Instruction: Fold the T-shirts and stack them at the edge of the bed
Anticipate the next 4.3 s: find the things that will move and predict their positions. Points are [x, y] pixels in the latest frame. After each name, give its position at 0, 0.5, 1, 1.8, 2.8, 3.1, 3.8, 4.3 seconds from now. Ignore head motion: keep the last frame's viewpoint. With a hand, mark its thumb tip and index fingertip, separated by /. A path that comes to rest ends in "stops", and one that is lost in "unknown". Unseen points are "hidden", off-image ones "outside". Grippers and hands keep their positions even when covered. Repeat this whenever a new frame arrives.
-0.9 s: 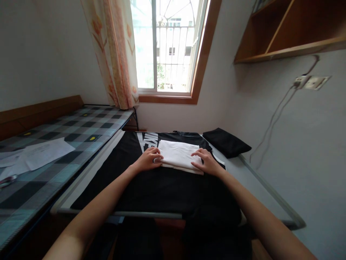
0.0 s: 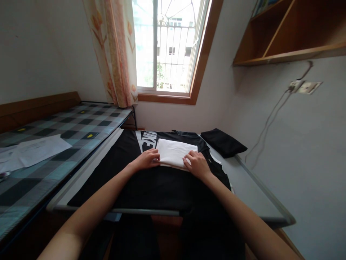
left hand: [160, 163]/[158, 163] [162, 159]/[158, 161] [168, 148]/[169, 142] [167, 151]/[164, 143] [176, 172]/[178, 152] [178, 169]/[181, 161] [179, 167]/[181, 162] [178, 160]/[180, 157]
right hand: [184, 159]/[185, 160] [169, 155]/[172, 147] [172, 154]/[176, 146] [191, 152]/[192, 149] [195, 154]/[194, 151] [194, 154]/[194, 151] [196, 151]/[195, 150] [197, 149]/[196, 151]

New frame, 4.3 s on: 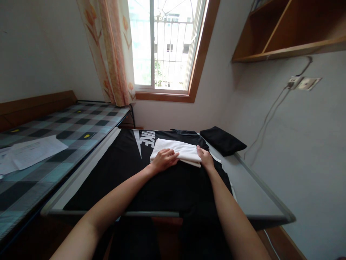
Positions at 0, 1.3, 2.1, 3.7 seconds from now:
folded white T-shirt: [177, 152] [177, 155] [176, 152] [189, 156]
left hand: [177, 160]/[179, 156] [151, 162]/[159, 158] [155, 154]/[156, 151] [170, 157]/[169, 150]
right hand: [196, 148]/[196, 150] [195, 154]/[196, 149] [194, 150]/[194, 151] [206, 157]/[206, 149]

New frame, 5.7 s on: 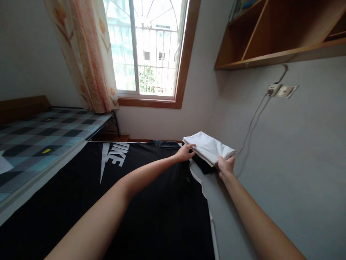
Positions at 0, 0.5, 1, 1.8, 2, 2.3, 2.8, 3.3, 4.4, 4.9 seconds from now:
black Nike T-shirt: [143, 201] [143, 201] [143, 201] [143, 201] [143, 201] [143, 201] [136, 188] [138, 185] [137, 178] [137, 179]
left hand: [194, 153]/[195, 145] [177, 164]/[181, 162] [134, 163]/[138, 162] [113, 172]/[118, 168] [113, 172]/[118, 168] [112, 173]/[118, 168] [115, 174]/[119, 163] [112, 173]/[110, 161] [112, 165]/[112, 156] [107, 173]/[110, 162]

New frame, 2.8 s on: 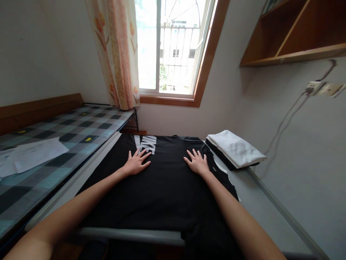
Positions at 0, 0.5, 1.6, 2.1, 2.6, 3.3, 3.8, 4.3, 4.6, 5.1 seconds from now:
black Nike T-shirt: [164, 177] [166, 175] [164, 169] stops
left hand: [150, 162]/[151, 153] [148, 161]/[144, 151] [146, 154]/[144, 147] [144, 160]/[143, 152] [142, 159]/[142, 154] unknown

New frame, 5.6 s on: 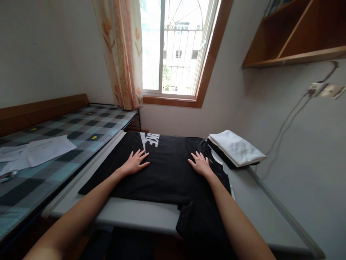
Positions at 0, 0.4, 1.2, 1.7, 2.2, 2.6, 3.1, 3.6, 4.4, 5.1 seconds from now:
black Nike T-shirt: [165, 168] [165, 167] [164, 167] [164, 159] [165, 158] [165, 158] [165, 158] [164, 158] stops
left hand: [150, 163]/[149, 154] [150, 164]/[152, 157] [152, 169]/[154, 156] [152, 159]/[154, 150] [154, 159]/[156, 157] [162, 170]/[166, 164] [162, 173]/[166, 161] [173, 188]/[188, 177] [177, 161]/[174, 166] [176, 166]/[177, 160]
right hand: [188, 160]/[191, 154] [190, 159]/[191, 155] [210, 174]/[206, 168] [201, 161]/[199, 156] [209, 160]/[205, 159] [206, 162]/[203, 162] [205, 162]/[203, 162] [205, 162]/[202, 162] [206, 160]/[202, 161] [204, 162]/[204, 164]

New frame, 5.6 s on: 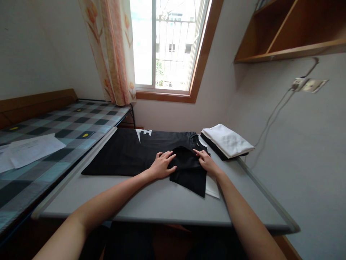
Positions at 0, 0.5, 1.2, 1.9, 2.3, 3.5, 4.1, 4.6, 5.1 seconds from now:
left hand: [176, 167]/[177, 157] [177, 172]/[177, 170] [177, 171]/[176, 170] [177, 171]/[176, 171] [157, 174]/[164, 167] [94, 158]/[93, 156] [73, 162]/[74, 163] [102, 146]/[98, 149] [94, 146]/[93, 146]
right hand: [198, 158]/[192, 153] [198, 158]/[203, 163] [198, 158]/[203, 163] [198, 158]/[202, 161] [200, 163]/[201, 164] [206, 155]/[204, 155] [209, 165]/[205, 165] [197, 153]/[197, 152] [200, 153]/[200, 155]

